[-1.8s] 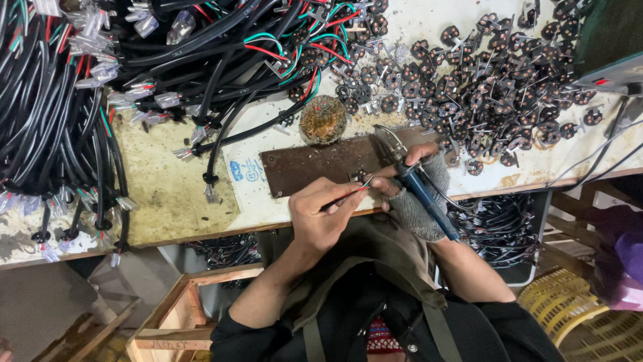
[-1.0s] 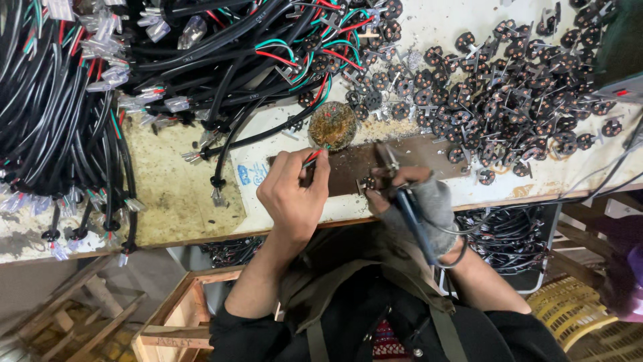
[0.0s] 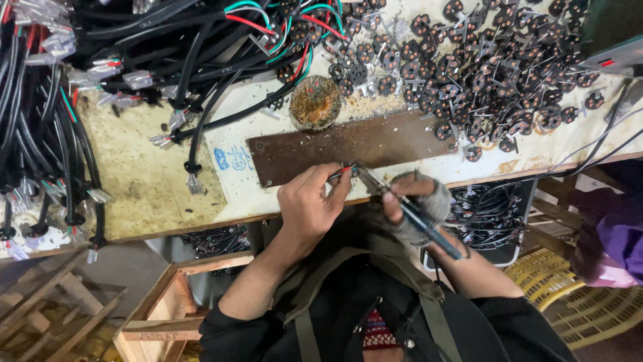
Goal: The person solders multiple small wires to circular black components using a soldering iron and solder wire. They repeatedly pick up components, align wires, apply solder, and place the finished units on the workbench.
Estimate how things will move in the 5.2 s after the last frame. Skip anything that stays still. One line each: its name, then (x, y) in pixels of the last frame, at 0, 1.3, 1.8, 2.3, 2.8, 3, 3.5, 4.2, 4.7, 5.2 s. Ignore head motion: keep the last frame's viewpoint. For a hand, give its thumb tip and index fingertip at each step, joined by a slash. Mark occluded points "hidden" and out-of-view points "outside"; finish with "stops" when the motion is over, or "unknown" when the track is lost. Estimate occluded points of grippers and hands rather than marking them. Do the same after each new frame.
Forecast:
blue-handled soldering iron: (410, 212) (409, 215) (415, 210) (407, 219) (406, 212) (412, 208) (421, 202) (386, 208) (431, 199) (475, 184)
right hand: (390, 190)/(401, 182) (382, 199)/(393, 197) (388, 181)/(394, 183) (389, 197)/(399, 197) (387, 193)/(396, 187) (390, 188)/(402, 181) (400, 184)/(411, 176) (382, 212)/(364, 198) (408, 183)/(425, 170) (465, 158)/(478, 150)

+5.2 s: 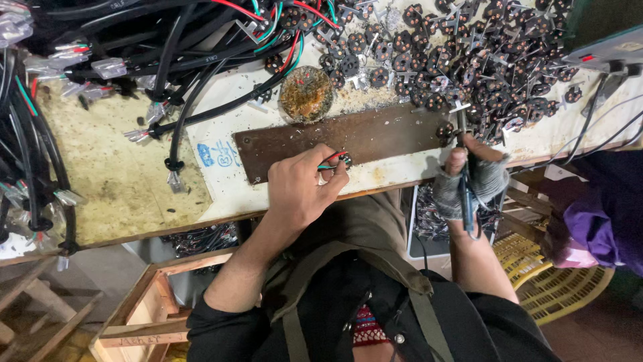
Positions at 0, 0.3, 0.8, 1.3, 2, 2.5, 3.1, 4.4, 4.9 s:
blue-handled soldering iron: (465, 176) (463, 172) (468, 168) (379, 181) (396, 171) (407, 168) (399, 175) (386, 177) (395, 206)
black cable with red and green wires: (323, 163) (323, 164) (321, 162) (336, 162) (337, 165) (331, 170) (313, 161) (333, 164) (331, 165)
left hand: (345, 165)/(335, 164) (344, 166)/(334, 165) (342, 164)/(331, 165) (339, 171)/(332, 163) (344, 167)/(340, 161) (324, 163)/(324, 153) (326, 145)/(318, 156) (346, 158)/(336, 162) (344, 158)/(333, 163)
right hand: (456, 150)/(469, 143) (450, 158)/(463, 141) (463, 151)/(474, 135) (358, 166)/(378, 159) (358, 157)/(393, 148) (359, 163)/(398, 144) (355, 171)/(394, 152) (354, 169)/(383, 151) (378, 183)/(388, 181)

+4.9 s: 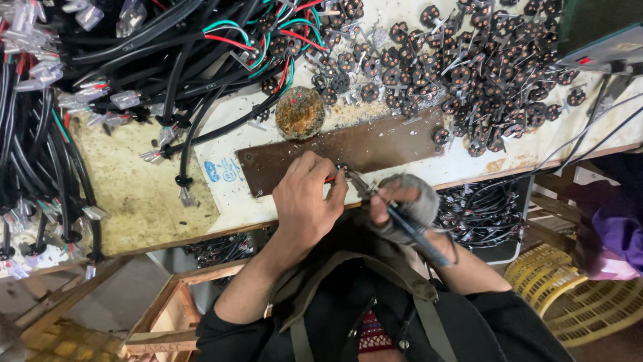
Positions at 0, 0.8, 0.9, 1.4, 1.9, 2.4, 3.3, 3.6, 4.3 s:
blue-handled soldering iron: (397, 217) (398, 216) (398, 215) (391, 216) (394, 219) (403, 215) (524, 47) (502, 108) (388, 188)
right hand: (380, 195)/(388, 193) (377, 192)/(387, 193) (373, 189)/(381, 193) (373, 198)/(382, 194) (376, 203)/(384, 201) (380, 193)/(387, 195) (500, 6)/(526, 3) (475, 66)/(484, 56) (386, 165)/(385, 149)

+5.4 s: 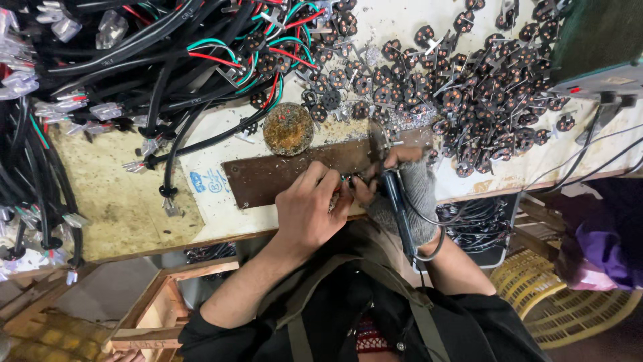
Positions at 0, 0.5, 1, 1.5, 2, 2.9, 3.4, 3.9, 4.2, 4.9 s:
blue-handled soldering iron: (395, 196) (400, 195) (398, 188) (401, 192) (408, 201) (398, 190) (394, 191) (389, 195) (401, 201) (403, 218)
black cable with red and green wires: (337, 189) (311, 208) hidden hidden hidden hidden hidden hidden hidden hidden
black cable with red and green wires: hidden hidden hidden hidden (334, 212) (318, 202) (317, 208) (309, 208) (273, 170) (322, 194)
round black connector: hidden hidden (354, 168) (354, 169) (354, 169) (354, 169) (354, 169) (354, 169) (356, 171) (344, 182)
left hand: (346, 189)/(334, 190) (324, 203)/(306, 185) (54, 188)/(17, 192) outside (343, 218)/(344, 221) (326, 198)/(323, 191) (333, 202)/(326, 197) (329, 201)/(326, 194) (290, 161)/(283, 160) (337, 192)/(335, 185)
right hand: (357, 181)/(388, 161) (359, 181)/(392, 162) (358, 173)/(390, 161) (364, 181)/(390, 164) (364, 186)/(392, 172) (351, 192)/(383, 166) (349, 183)/(386, 165) (348, 181)/(382, 165) (361, 188)/(389, 173) (379, 199)/(397, 185)

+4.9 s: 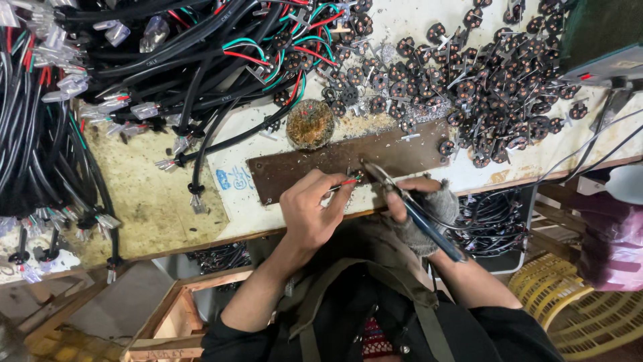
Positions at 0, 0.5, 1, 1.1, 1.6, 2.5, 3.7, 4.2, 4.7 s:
blue-handled soldering iron: (413, 210) (400, 225) (401, 223) (400, 223) (406, 222) (419, 212) (385, 196) (403, 199) (397, 196)
round black connector: (357, 176) (357, 176) (357, 176) (357, 176) (357, 176) (357, 176) hidden (360, 175) (371, 179)
right hand: (388, 193)/(406, 179) (387, 203)/(396, 201) (383, 204)/(393, 200) (385, 200)/(396, 196) (390, 201)/(400, 205) (393, 196)/(403, 192) (348, 194)/(374, 177) (361, 196)/(395, 176) (365, 187)/(396, 178)

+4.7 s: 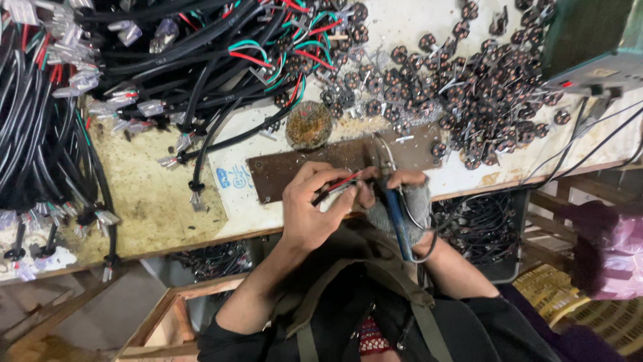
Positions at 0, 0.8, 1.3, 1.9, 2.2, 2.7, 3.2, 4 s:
blue-handled soldering iron: (391, 196) (399, 189) (396, 193) (376, 198) (384, 202) (384, 202) (395, 221) (390, 224)
black cable with red and green wires: (330, 189) (340, 195) (290, 166) (329, 199) (323, 205) (328, 189) stops
round black connector: (367, 179) (352, 182) (354, 189) (345, 183) stops
left hand: (352, 187)/(345, 175) (349, 196)/(346, 193) (304, 153)/(300, 162) (339, 191)/(344, 196) (347, 201)/(349, 201) (341, 183)/(333, 185) (342, 184)/(331, 188) (342, 183)/(330, 190)
right hand: (361, 189)/(390, 179) (362, 188)/(393, 166) (359, 189)/(392, 171) (347, 194)/(372, 178) (353, 200)/(373, 180) (358, 194)/(381, 173) (372, 200)/(378, 201) (369, 203)/(376, 203)

